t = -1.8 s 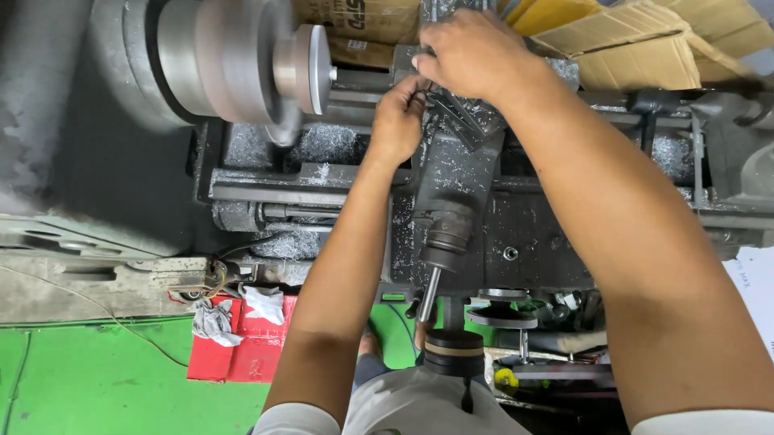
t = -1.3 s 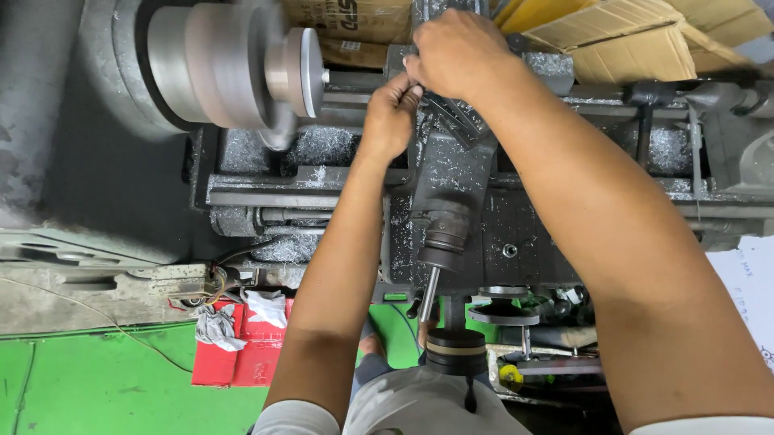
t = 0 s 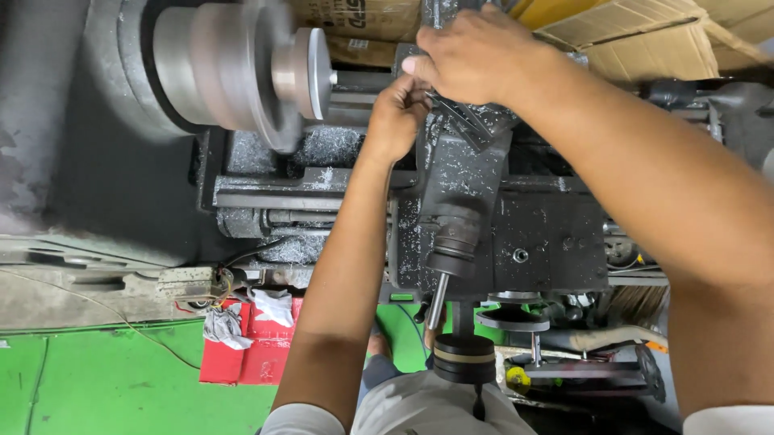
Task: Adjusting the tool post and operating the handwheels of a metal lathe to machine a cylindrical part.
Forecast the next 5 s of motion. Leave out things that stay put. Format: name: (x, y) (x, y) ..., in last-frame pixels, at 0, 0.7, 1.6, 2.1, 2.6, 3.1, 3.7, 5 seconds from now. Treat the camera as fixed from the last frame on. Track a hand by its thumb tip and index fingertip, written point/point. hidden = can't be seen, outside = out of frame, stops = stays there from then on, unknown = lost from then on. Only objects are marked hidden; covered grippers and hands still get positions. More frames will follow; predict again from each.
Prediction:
left hand: (424, 107)/(442, 79) (433, 98)/(440, 90) (434, 99)/(439, 91) (434, 97)/(440, 91) (430, 102)/(441, 91) (431, 102)/(439, 97) (432, 99)/(440, 88) outside
right hand: (405, 64)/(434, 56) (409, 62)/(435, 57) (412, 63)/(437, 59) (400, 63)/(430, 51) (419, 75)/(423, 30) (422, 74)/(425, 49) (430, 89)/(429, 74) outside

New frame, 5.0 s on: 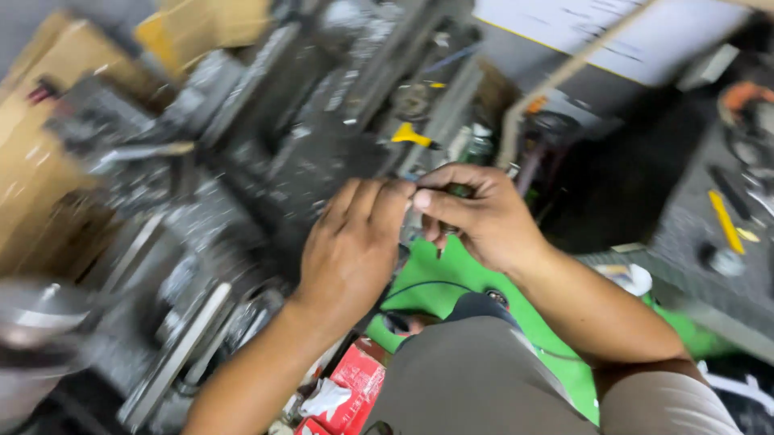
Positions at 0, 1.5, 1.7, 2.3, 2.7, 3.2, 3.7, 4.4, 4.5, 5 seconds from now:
green-handled screwdriver: (447, 215) outside outside outside outside outside outside outside outside outside
left hand: (398, 207)/(409, 191) outside outside outside (773, 266)/(767, 268) (701, 178)/(700, 174) (696, 200)/(686, 200) outside outside outside
right hand: (417, 202)/(416, 198) outside outside outside outside outside outside outside outside outside

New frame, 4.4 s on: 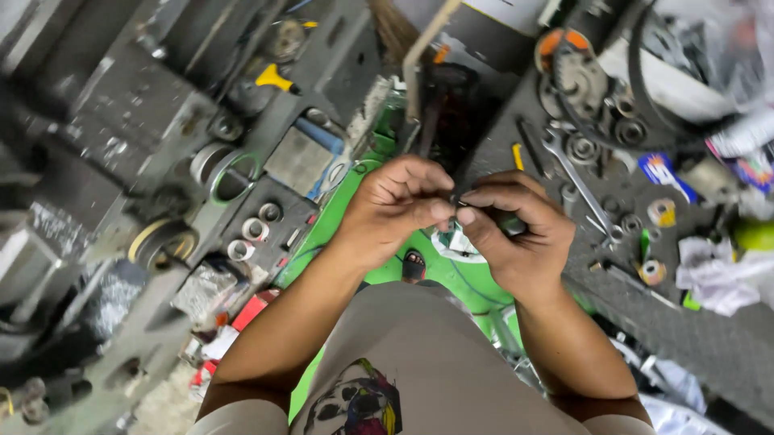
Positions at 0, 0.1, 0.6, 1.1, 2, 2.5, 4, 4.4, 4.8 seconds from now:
green-handled screwdriver: (504, 222) (481, 220) (427, 209) (285, 218) hidden hidden outside outside outside
small metal cutting insert: (455, 201) (432, 197) (377, 188) (241, 217) hidden hidden outside stops
left hand: (446, 211)/(449, 180) (428, 208)/(428, 180) (379, 202)/(376, 175) (244, 228)/(235, 206) outside outside outside outside outside
right hand: (458, 208)/(468, 197) (431, 207)/(440, 198) (373, 197)/(380, 187) (243, 225)/(237, 210) outside outside outside outside outside

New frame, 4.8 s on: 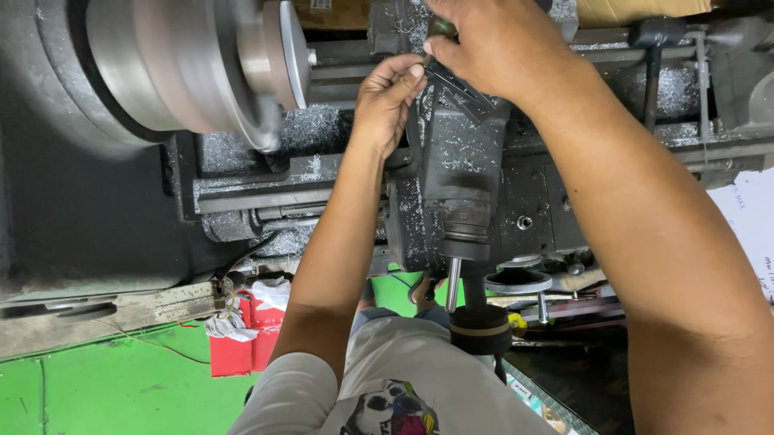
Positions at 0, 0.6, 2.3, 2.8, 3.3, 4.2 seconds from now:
right hand: (433, 47)/(430, 3) (434, 47)/(431, 2) (435, 38)/outside (435, 43)/(422, 3) outside/(478, 8) (438, 97)/(426, 58)

